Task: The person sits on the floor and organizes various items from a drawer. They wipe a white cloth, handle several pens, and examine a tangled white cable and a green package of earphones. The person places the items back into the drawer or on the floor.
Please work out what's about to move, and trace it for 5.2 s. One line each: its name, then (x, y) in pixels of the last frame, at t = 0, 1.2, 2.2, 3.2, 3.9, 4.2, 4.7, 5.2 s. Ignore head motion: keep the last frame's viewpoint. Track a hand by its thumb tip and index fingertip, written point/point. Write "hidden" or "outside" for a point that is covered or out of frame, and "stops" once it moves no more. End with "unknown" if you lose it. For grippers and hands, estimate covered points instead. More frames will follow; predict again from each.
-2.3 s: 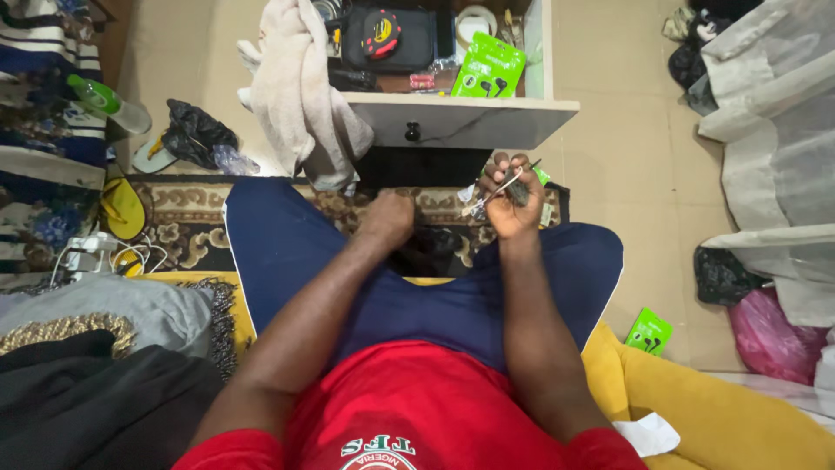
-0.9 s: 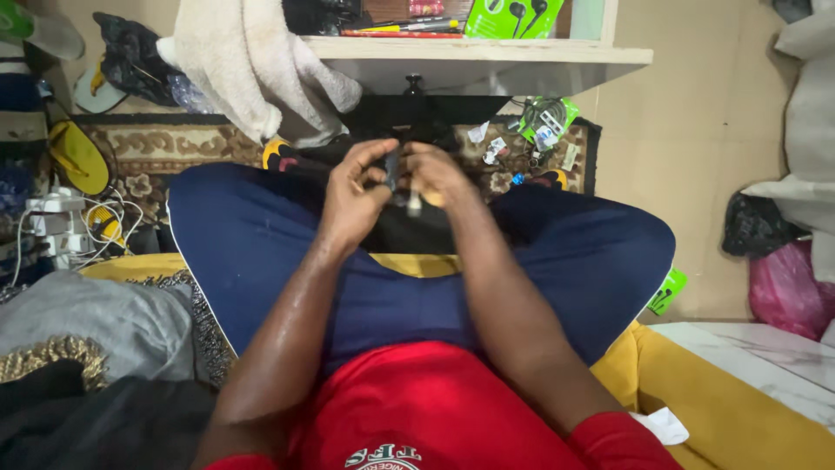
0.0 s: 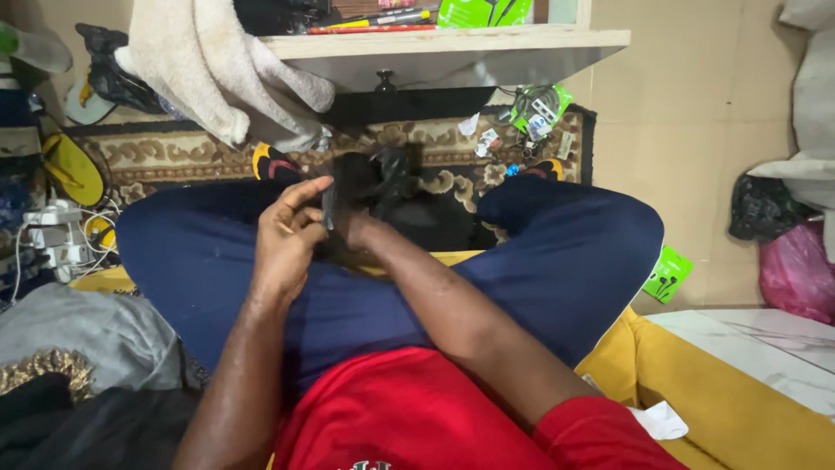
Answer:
white cloth: (215, 68) (215, 68) (215, 68) (215, 68) (215, 68) (215, 68) (180, 22) (345, 148)
key with pink head: hidden hidden hidden (456, 192) (413, 213) (370, 196) (275, 175) (322, 264)
small dark grey flat piece: (327, 209) (321, 161) (400, 196) (429, 193) hidden hidden hidden (339, 240)
left hand: (323, 232)/(324, 181) (338, 188)/(314, 133) (421, 198)/(422, 186) (460, 192)/(458, 180) (428, 197)/(426, 200) (400, 183)/(398, 181) (333, 162)/(336, 166) (358, 221)/(357, 222)
right hand: (320, 235)/(308, 221) (474, 184)/(473, 172) (468, 149)/(473, 144) (461, 192)/(465, 173) (676, 360)/(694, 354) (472, 151)/(473, 130) outside (430, 220)/(414, 187)

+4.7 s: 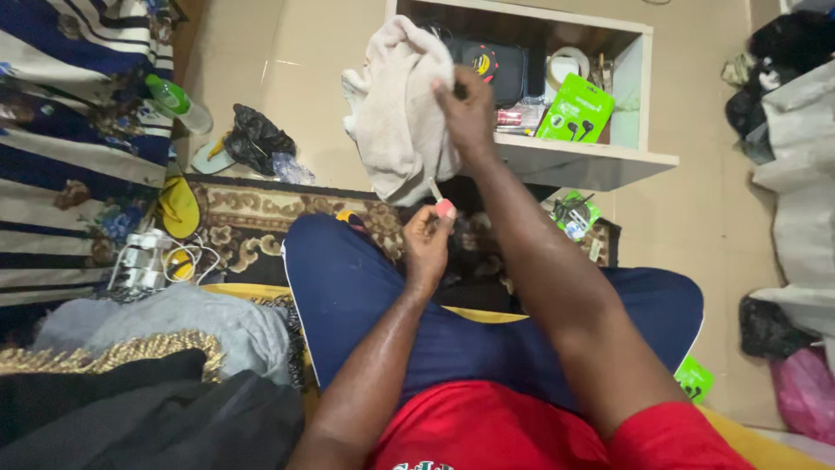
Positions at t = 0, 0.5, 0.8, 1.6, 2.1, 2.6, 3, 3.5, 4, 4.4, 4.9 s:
white cloth: (402, 111) (525, 181) (499, 253) (530, 263) (524, 272) (524, 268) (518, 259) (488, 250) (491, 252) (489, 247) (519, 154)
key with pink head: (442, 204) (483, 239) (514, 267) (521, 269) (534, 269) (539, 242) (545, 226) (635, 92) (631, 99) (628, 105) (628, 105)
small dark grey flat piece: hidden (479, 251) (497, 282) (501, 280) (488, 277) (485, 257) (485, 258) hidden hidden hidden hidden
left hand: (452, 213)/(451, 217) (498, 238)/(494, 241) (525, 278)/(514, 280) (529, 276)/(519, 279) (525, 289)/(494, 246) (527, 258)/(500, 248) (513, 255)/(509, 249) (484, 269)/(483, 255) (488, 270)/(492, 262) (489, 261)/(490, 252) (473, 239)/(462, 204)
right hand: (434, 84)/(442, 73) (549, 244)/(546, 219) (522, 247)/(531, 229) (540, 268)/(543, 234) (528, 277)/(533, 249) (555, 246)/(587, 233) (536, 240)/(550, 227) (634, 91)/(646, 103) (612, 91)/(623, 97) (504, 278)/(515, 220) (541, 146)/(574, 98)

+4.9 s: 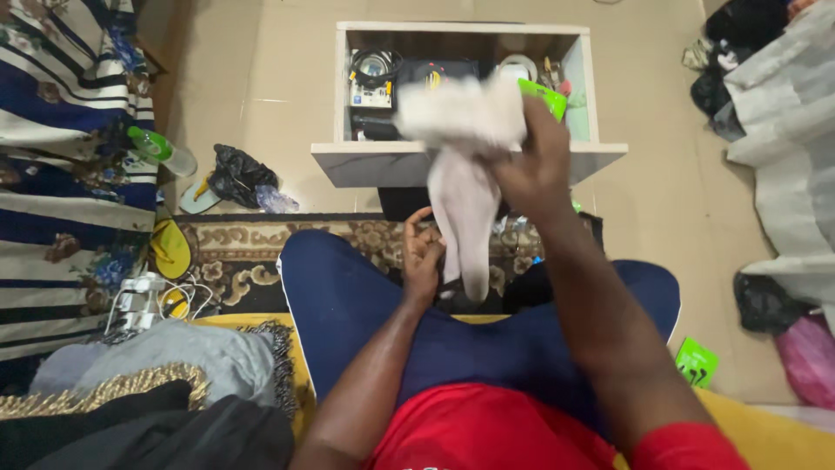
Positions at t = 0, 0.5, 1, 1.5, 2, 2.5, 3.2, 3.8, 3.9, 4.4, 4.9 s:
white cloth: (461, 157) (372, 143) (366, 151) stops
small dark grey flat piece: hidden (456, 274) (449, 249) (458, 272) (441, 312) (451, 284) (450, 265) (454, 270) (454, 263) (456, 262) (439, 243)
silver pill blister pack: (559, 222) (559, 222) (559, 222) (559, 222) (549, 228) (549, 228) (508, 238) (546, 90) (529, 99) (514, 133) (495, 176)
left hand: (444, 241)/(429, 210) (472, 279)/(453, 234) (458, 257)/(456, 232) (461, 272)/(461, 257) (441, 313)/(443, 297) (452, 280)/(453, 265) (453, 253)/(455, 242) (460, 262)/(461, 253) (460, 263)/(462, 253) (463, 265)/(466, 254) (448, 259)/(440, 229)
right hand: (474, 147)/(494, 101) (354, 112)/(360, 54) (551, 221)/(553, 217) (521, 249)/(527, 244) (548, 243)/(551, 236) (546, 231)/(539, 231) (515, 234)/(507, 235) (548, 93)/(545, 82) (533, 104)/(528, 95) (445, 139)/(435, 135) (502, 189)/(496, 187)

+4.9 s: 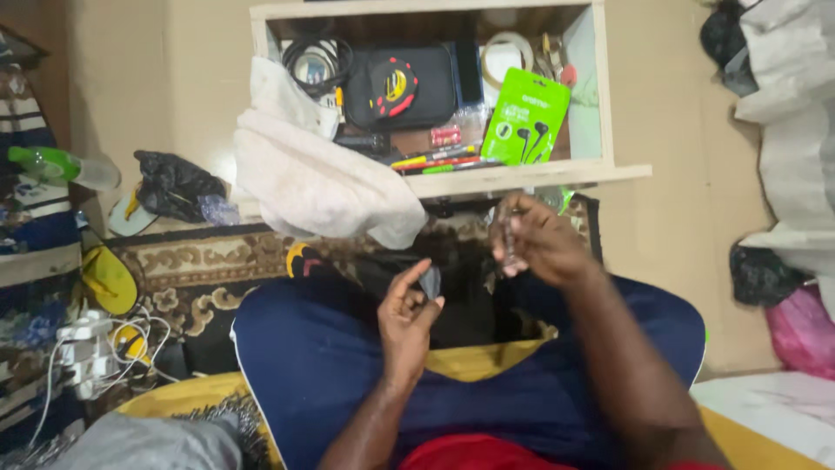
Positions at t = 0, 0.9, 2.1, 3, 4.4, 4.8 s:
small dark grey flat piece: (429, 282) (434, 278) (473, 314) (492, 310) hidden hidden
green earphone package: (551, 200) (551, 200) (565, 219) (569, 285) (472, 287) (448, 264)
grey spiral coil: (562, 198) (562, 198) (572, 222) (580, 302) hidden (482, 294)
left hand: (442, 303)/(430, 264) (442, 306)/(428, 260) (468, 323)/(475, 302) (487, 298)/(500, 287) (421, 291)/(433, 276) (408, 283)/(419, 269)
right hand: (510, 222)/(501, 218) (513, 248)/(518, 248) (564, 225)/(576, 216) (584, 299)/(579, 273) (454, 260)/(435, 257) (477, 262)/(465, 262)

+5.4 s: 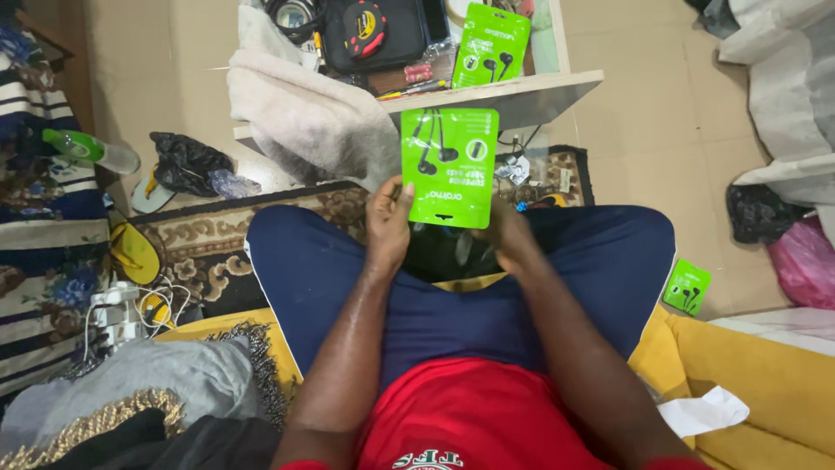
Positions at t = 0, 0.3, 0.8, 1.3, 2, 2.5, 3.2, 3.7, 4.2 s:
green earphone package: (447, 167) (482, 166) (477, 177) (476, 174) (459, 178) (482, 184) (499, 166) (488, 181) (475, 203)
left hand: (412, 186)/(418, 176) (440, 207)/(440, 210) (442, 208)/(439, 216) (444, 206)/(436, 218) (430, 200)/(430, 212) (451, 210)/(433, 208) (490, 204)/(478, 207) (472, 211)/(463, 217) (472, 223)/(461, 224)
right hand: (472, 223)/(470, 195) (494, 189)/(492, 178) (493, 197)/(488, 189) (514, 181)/(540, 149) (469, 227)/(470, 203) (513, 194)/(506, 191) (493, 211)/(503, 214) (487, 218)/(492, 217) (497, 221)/(496, 215)

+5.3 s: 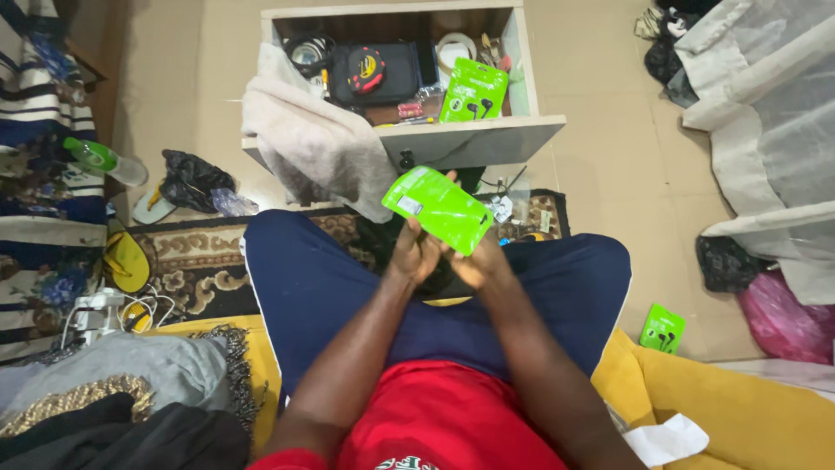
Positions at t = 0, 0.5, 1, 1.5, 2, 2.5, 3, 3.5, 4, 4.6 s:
green earphone package: (438, 209) (436, 206) (437, 204) (436, 207) (380, 191) (370, 190) (367, 189) (422, 190) (428, 214) (452, 203)
left hand: (410, 215)/(434, 179) (418, 206)/(442, 179) (466, 239)/(457, 168) (455, 238)/(443, 163) (311, 175)/(377, 145) (292, 175)/(383, 139) (304, 201)/(373, 140) (372, 177)/(369, 156) (389, 179)/(395, 177) (430, 215)/(413, 171)
right hand: (452, 220)/(447, 210) (447, 219)/(446, 210) (459, 202)/(430, 197) (447, 203)/(423, 198) (463, 199)/(426, 211) (471, 209)/(438, 222) (432, 248)/(427, 224) (459, 214)/(474, 199) (472, 217)/(480, 196) (472, 204)/(474, 193)

